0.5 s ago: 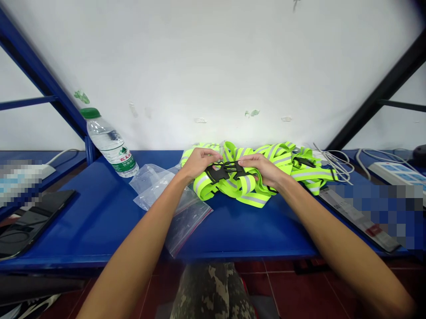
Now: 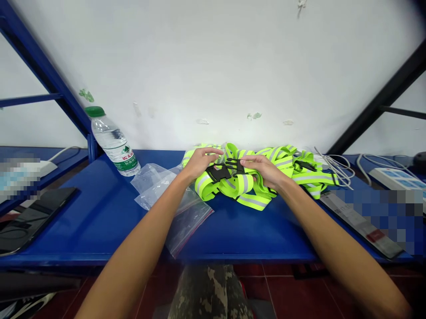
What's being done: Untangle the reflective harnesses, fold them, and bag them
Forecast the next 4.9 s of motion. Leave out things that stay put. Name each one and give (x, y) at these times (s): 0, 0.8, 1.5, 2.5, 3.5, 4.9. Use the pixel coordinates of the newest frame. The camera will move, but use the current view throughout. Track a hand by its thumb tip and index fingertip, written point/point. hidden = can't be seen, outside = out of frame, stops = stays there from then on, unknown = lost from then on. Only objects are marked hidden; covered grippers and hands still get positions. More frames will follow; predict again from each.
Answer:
neon yellow reflective harness with black buckle: (233, 182) (233, 182) (233, 183) (245, 157) (229, 170) (240, 172)
left hand: (222, 156)/(225, 155) (225, 157)/(227, 159) (225, 163)/(227, 161) (173, 83)/(163, 90) (232, 169)/(229, 169) (245, 192)/(247, 152)

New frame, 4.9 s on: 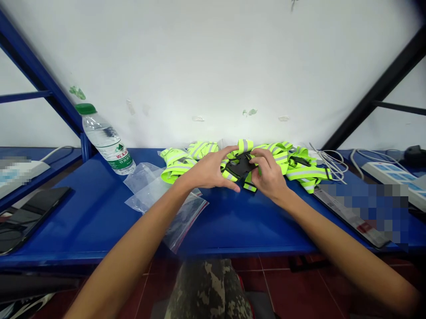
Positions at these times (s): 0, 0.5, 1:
neon yellow reflective harness with black buckle: (234, 168) (238, 155) (243, 167)
left hand: (239, 188)/(241, 149) (211, 152)/(212, 137) (201, 128)/(196, 145)
right hand: (259, 167)/(248, 163) (288, 135)/(286, 128) (284, 145)/(286, 141)

